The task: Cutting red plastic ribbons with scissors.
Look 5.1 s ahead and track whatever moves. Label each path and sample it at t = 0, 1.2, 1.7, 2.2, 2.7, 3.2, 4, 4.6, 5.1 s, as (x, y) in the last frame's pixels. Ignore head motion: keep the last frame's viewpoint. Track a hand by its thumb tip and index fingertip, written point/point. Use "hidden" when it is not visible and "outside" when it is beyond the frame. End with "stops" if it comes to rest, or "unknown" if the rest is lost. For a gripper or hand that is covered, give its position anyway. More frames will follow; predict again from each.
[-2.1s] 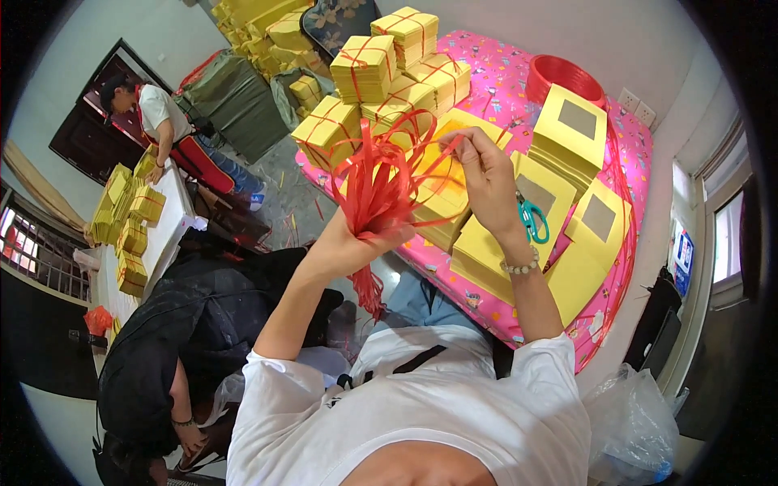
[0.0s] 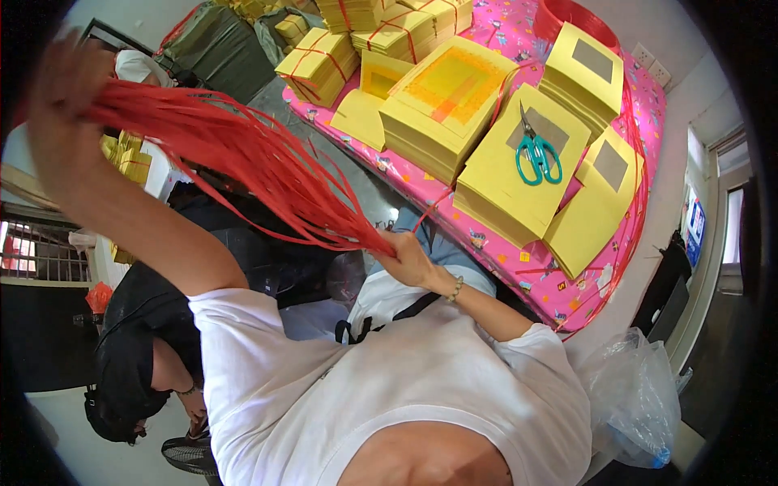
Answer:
bundle of red plastic ribbons: (249, 152) (382, 280) (375, 258) (342, 258) (367, 249) (351, 258) (374, 193) (433, 168) (418, 171)
right hand: (370, 255)/(372, 246) (354, 320)/(354, 309) (349, 326)/(350, 316) (367, 246)/(362, 238) (371, 185)/(354, 190) (383, 144)/(369, 147) (412, 36)/(431, 59) (437, 76)/(445, 112) (386, 188)/(402, 218)

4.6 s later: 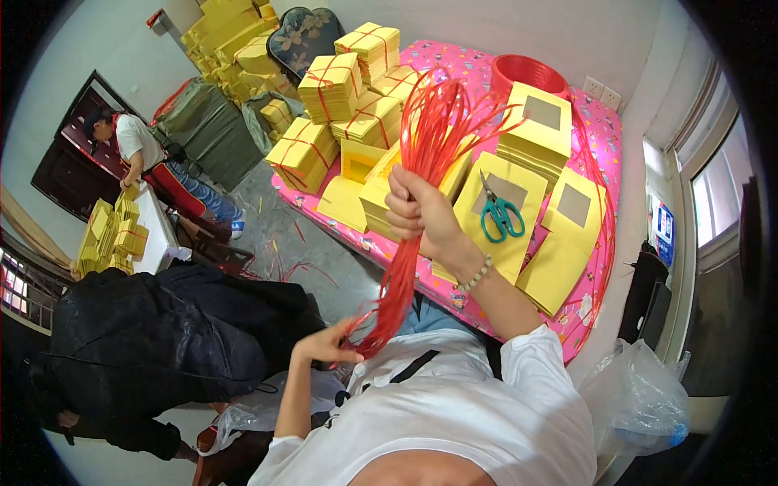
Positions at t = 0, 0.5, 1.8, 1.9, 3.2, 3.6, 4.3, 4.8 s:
bundle of red plastic ribbons: (407, 243) (395, 247) (381, 213) (377, 209) (268, 277) (354, 332) (369, 329) (352, 334)
left hand: (360, 363)/(367, 317) (380, 223)/(435, 214) (396, 221)/(395, 193) (397, 221)/(390, 190) (23, 288)/(41, 300) (319, 313)/(325, 310) (373, 312)/(386, 327) (373, 285)/(373, 290)
right hand: (403, 165)/(412, 195) (370, 264)/(386, 288) (393, 186)/(380, 182) (389, 183)/(376, 178) (390, 253)/(389, 252) (371, 280)/(375, 265) (340, 371)/(339, 362) (338, 393)/(336, 384)

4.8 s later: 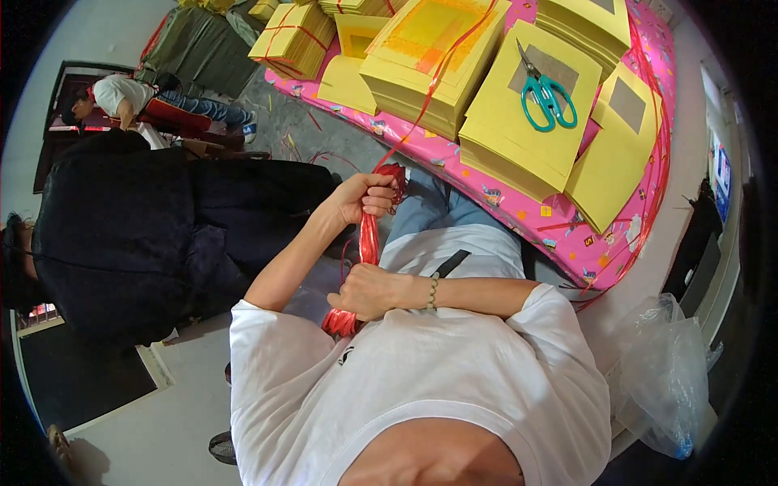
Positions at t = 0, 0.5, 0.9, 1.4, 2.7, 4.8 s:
bundle of red plastic ribbons: (368, 237) (360, 220) (365, 247) (371, 241) (320, 110) (205, 261)
left hand: (390, 177)/(390, 182) (364, 219)/(358, 226) (367, 279)/(362, 294) (368, 323)/(370, 304) (350, 109)/(357, 133) unknown
right hand: (356, 306)/(353, 297) (358, 236)/(364, 230) (366, 179)/(362, 186) (354, 169)/(348, 184) (439, 80)/(452, 34) (352, 255)/(350, 250)

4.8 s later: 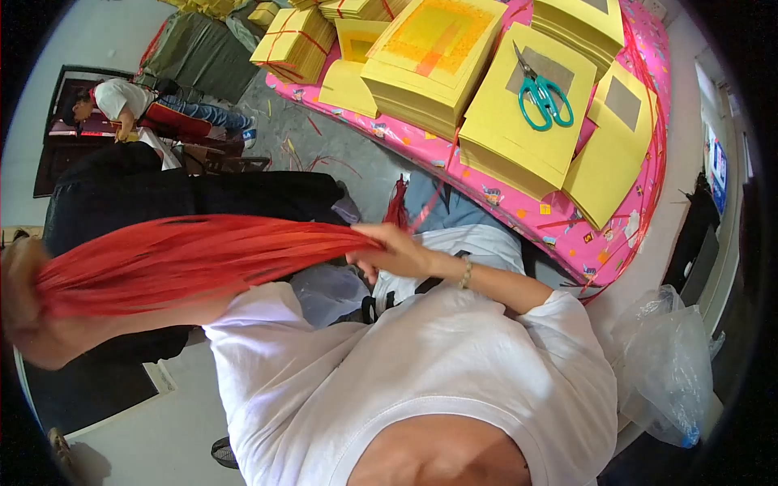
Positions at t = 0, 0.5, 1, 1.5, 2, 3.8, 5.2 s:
bundle of red plastic ribbons: (213, 258) (333, 270) (379, 252) (352, 244) (336, 204) (317, 168) (230, 145)
right hand: (356, 255)/(354, 250) (391, 237)/(392, 228) (346, 297)/(348, 290) (351, 330)/(343, 320) (341, 191)/(338, 202) (408, 166)/(412, 118) (300, 108)/(289, 66)

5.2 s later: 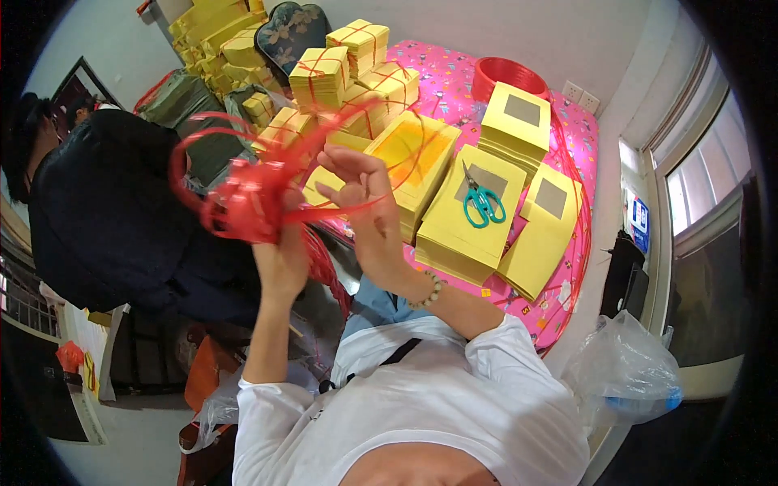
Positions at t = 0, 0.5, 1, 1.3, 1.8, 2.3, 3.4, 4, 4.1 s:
bundle of red plastic ribbons: (261, 204) (171, 257) (188, 334) (253, 376) (300, 292) (276, 324) (309, 278) (296, 257) (295, 256)
right hand: (339, 187)/(327, 158) (290, 291)/(287, 285) (340, 239)/(339, 239) (314, 254)/(316, 249) (312, 279)/(310, 264) (296, 242)/(302, 233) (311, 355)/(313, 346) (360, 198)/(358, 192) (352, 191)/(349, 187)

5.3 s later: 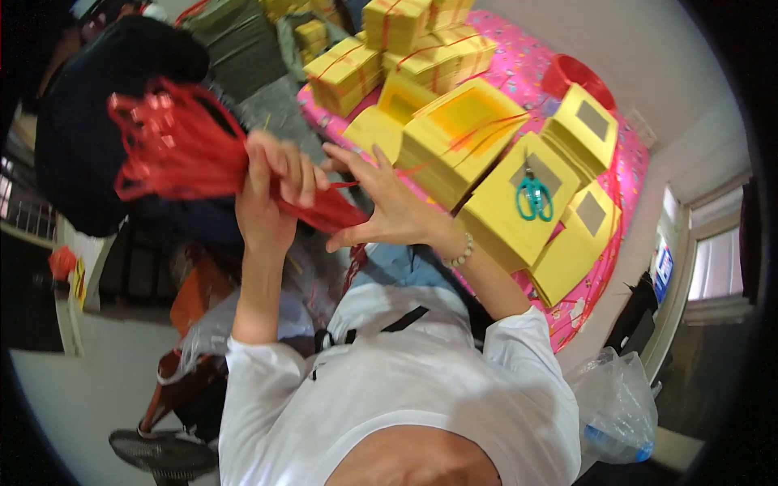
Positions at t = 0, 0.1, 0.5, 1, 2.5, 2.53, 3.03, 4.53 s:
bundle of red plastic ribbons: (231, 168) (263, 211) (191, 284) (193, 258) (331, 277) (329, 275) (279, 235) (372, 189)
left hand: (249, 144)/(277, 171) (178, 139)/(211, 173) unknown
right hand: (333, 242)/(329, 157) (316, 271)/(305, 229) (317, 280)/(316, 269) (357, 218)/(362, 205) (303, 362)/(301, 354) (306, 362)/(304, 353) (326, 267)/(313, 261) (401, 102)/(395, 115)

